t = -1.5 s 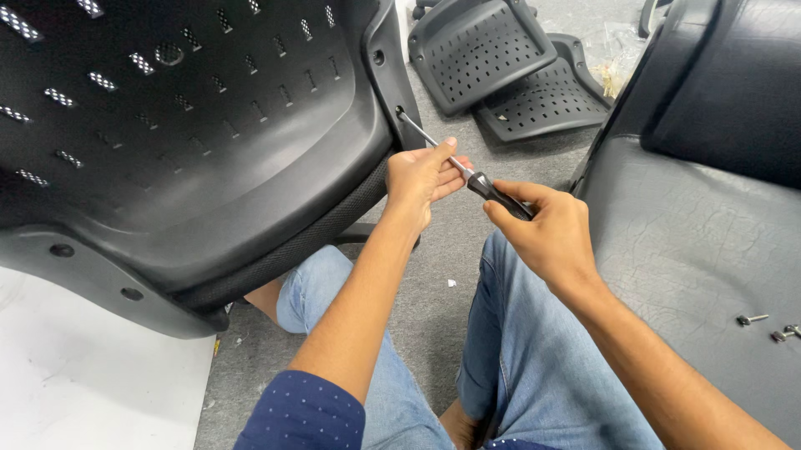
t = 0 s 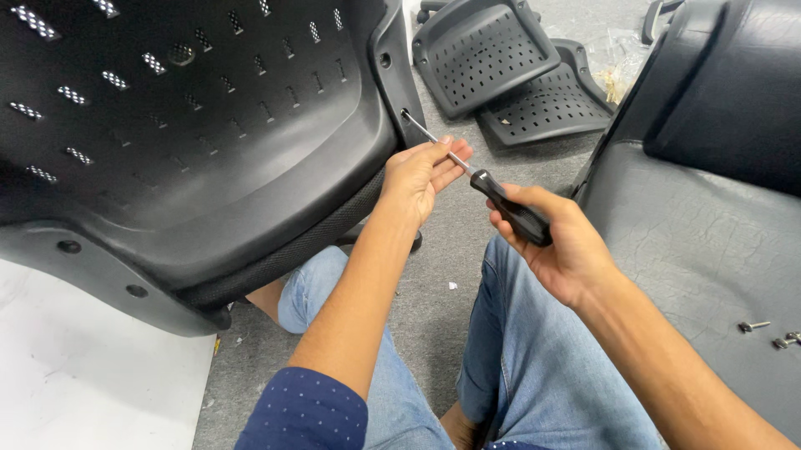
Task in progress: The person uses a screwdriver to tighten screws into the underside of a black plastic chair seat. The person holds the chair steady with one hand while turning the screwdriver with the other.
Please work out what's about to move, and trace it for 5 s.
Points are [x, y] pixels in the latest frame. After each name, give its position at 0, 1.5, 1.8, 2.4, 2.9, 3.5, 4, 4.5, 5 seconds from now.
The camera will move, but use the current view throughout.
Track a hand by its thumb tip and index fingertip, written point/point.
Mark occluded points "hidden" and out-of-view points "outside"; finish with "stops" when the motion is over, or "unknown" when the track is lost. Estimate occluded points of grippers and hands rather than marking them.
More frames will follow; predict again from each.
black-handled screwdriver: [477, 177] [477, 175] [475, 174] [472, 185] [475, 181] [471, 185] [471, 185] [468, 186] [466, 190]
right hand: [512, 188]/[499, 195] [501, 204]/[501, 181] [502, 200]/[495, 186] [502, 197]/[488, 205] [505, 196]/[492, 193] [490, 211]/[488, 195] [497, 202]/[482, 205] [487, 206]/[480, 189] [480, 212]/[476, 197]

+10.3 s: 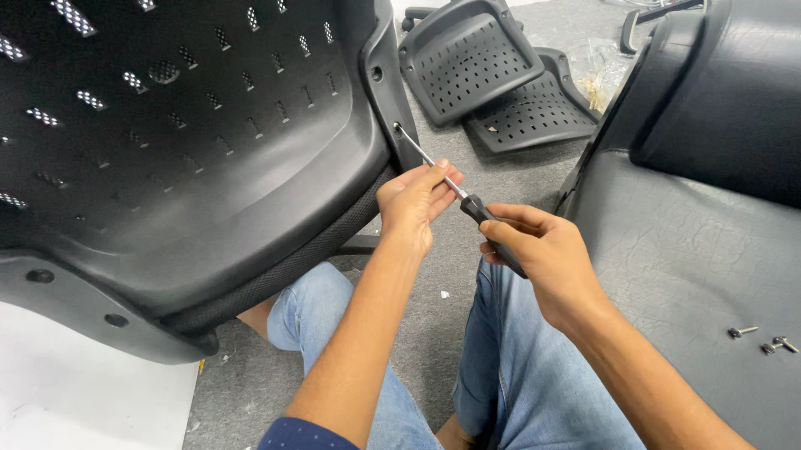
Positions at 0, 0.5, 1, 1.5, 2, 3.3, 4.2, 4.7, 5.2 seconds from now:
right hand: [490, 222]/[483, 211] [505, 209]/[487, 218] [512, 209]/[492, 215] [500, 216]/[487, 210] [496, 219]/[490, 206] [499, 221]/[486, 212] [509, 210]/[489, 223] [494, 223]/[486, 208] [496, 225]/[484, 213]

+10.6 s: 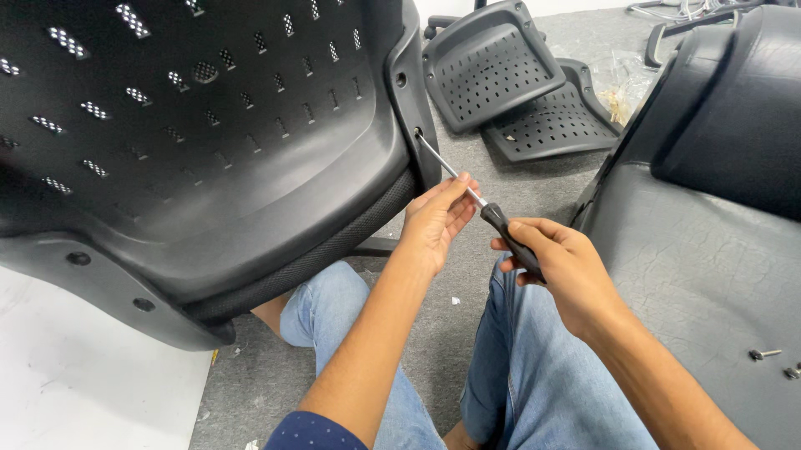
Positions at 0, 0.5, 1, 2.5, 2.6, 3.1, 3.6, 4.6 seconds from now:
black-handled screwdriver: [487, 209] [499, 198] [469, 155] stops
left hand: [465, 176]/[469, 181] [465, 162]/[470, 166] [437, 112]/[441, 114] stops
right hand: [518, 226]/[501, 226] [520, 234]/[524, 215] [488, 184]/[493, 171] [492, 172]/[483, 164] [498, 162]/[483, 173] [495, 168]/[480, 173] [483, 178]/[476, 169] [483, 196]/[495, 172]

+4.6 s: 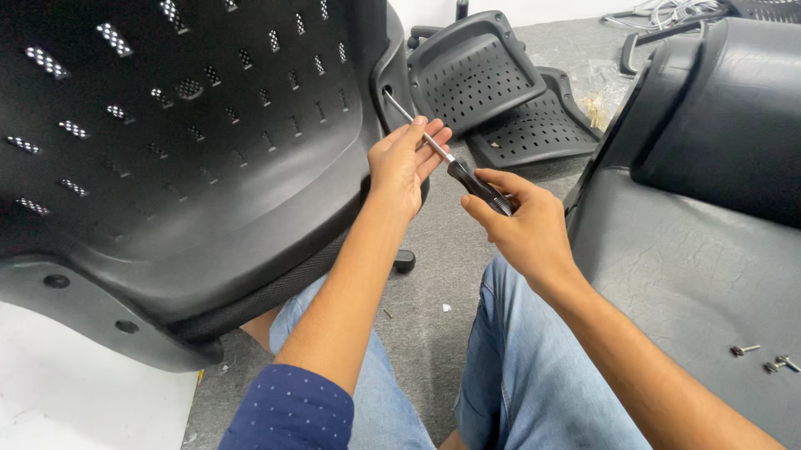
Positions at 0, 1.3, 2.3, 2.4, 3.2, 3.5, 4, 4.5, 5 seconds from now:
right hand: [471, 205]/[483, 181] [472, 193]/[473, 173] [474, 200]/[474, 182] [493, 177]/[472, 196] [466, 202]/[467, 184] [476, 189]/[466, 180] [470, 198]/[471, 181] [466, 205]/[472, 181] [467, 199]/[464, 187]

